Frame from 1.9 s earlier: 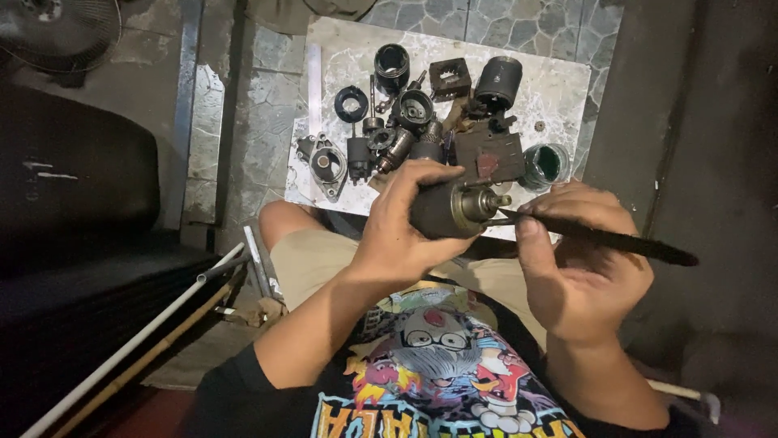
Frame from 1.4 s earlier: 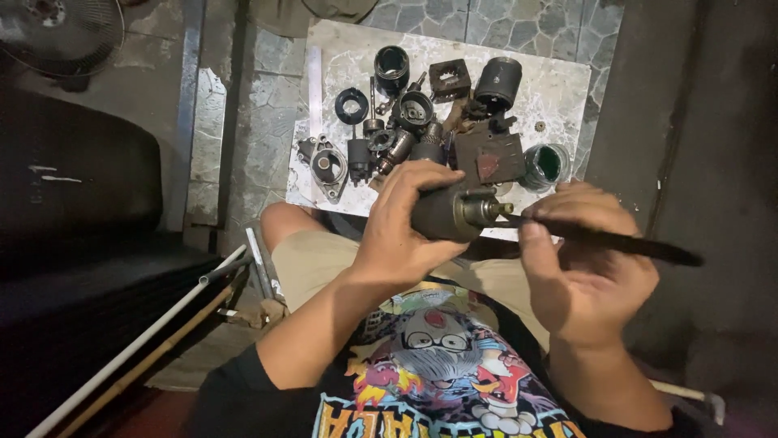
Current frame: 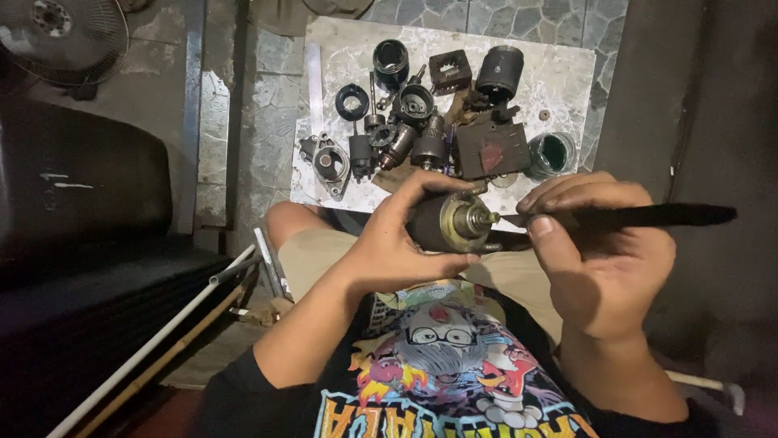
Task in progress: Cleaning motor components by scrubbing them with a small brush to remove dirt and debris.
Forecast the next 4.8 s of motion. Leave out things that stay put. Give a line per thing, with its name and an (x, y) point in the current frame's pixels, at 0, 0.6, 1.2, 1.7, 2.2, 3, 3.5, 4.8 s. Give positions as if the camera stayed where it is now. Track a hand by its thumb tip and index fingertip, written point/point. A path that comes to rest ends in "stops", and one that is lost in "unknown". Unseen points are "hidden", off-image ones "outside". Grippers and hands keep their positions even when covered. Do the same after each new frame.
long thin black scraping tool: (617, 218) (619, 227) (628, 225) (607, 212) (598, 207) (567, 261) (570, 244) (568, 254)
left hand: (465, 265)/(465, 193) (464, 264)/(465, 196) (464, 260)/(463, 189) (468, 265)/(465, 193) (460, 263)/(474, 198) (455, 240)/(479, 209) (445, 234)/(473, 186) (446, 231)/(465, 183)
right hand: (544, 227)/(567, 208) (543, 243)/(561, 222) (554, 236)/(573, 216) (533, 224)/(553, 203) (524, 219)/(549, 201) (504, 211)/(521, 214) (521, 208)/(541, 216) (494, 234)/(509, 225)

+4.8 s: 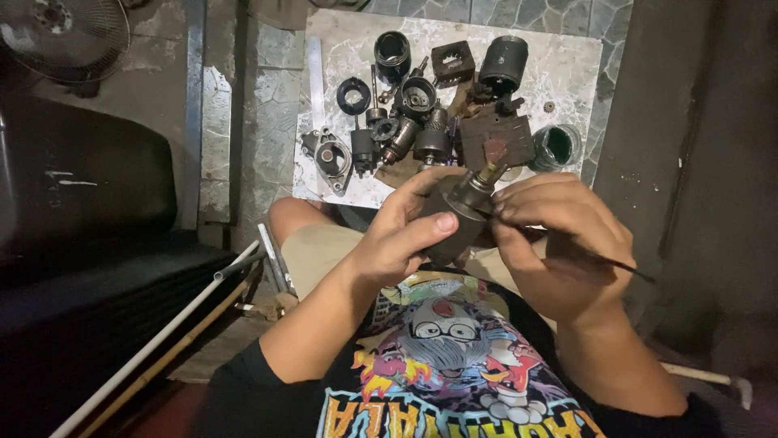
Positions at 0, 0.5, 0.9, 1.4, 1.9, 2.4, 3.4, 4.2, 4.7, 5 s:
black cylindrical starter solenoid with brass end: (457, 217) (457, 215) (459, 209) (454, 205) (454, 207) (439, 192) (454, 207) (447, 205) stops
long thin black scraping tool: (574, 247) (568, 248) (621, 221) (581, 242) (584, 241) (593, 213) (589, 205) (574, 262) (588, 255) (581, 262)
left hand: (449, 224)/(468, 176) (463, 234)/(475, 175) (448, 225)/(463, 164) (460, 239)/(438, 163) (470, 238)/(440, 164) (419, 179)/(456, 169) (476, 238)/(453, 173) (457, 234)/(444, 176) stops
right hand: (498, 227)/(513, 218) (502, 230)/(516, 224) (544, 198)/(577, 188) (513, 218)/(537, 210) (513, 214)/(529, 201) (532, 208)/(551, 195) (525, 218)/(547, 195) (502, 232)/(523, 229) (514, 234)/(538, 225) (505, 236)/(529, 228)

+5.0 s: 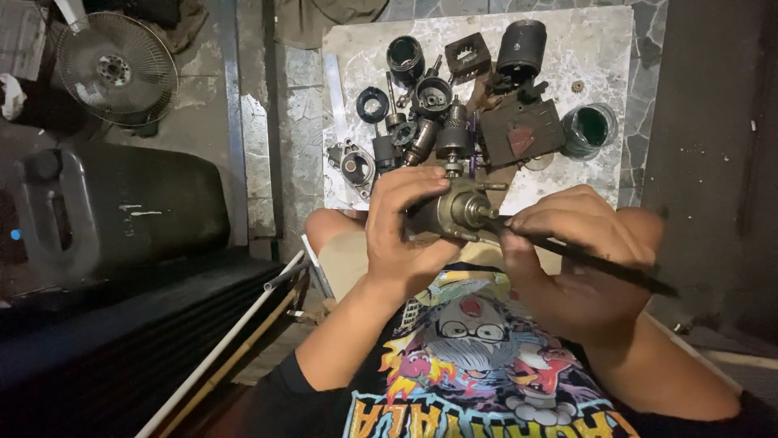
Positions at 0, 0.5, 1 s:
long thin black scraping tool: (583, 258) (582, 253) (621, 220)
left hand: (461, 232)/(438, 184) (470, 225)/(438, 184) (481, 230)/(440, 174)
right hand: (504, 235)/(524, 226) (513, 229)/(528, 222) (544, 206)/(570, 189)

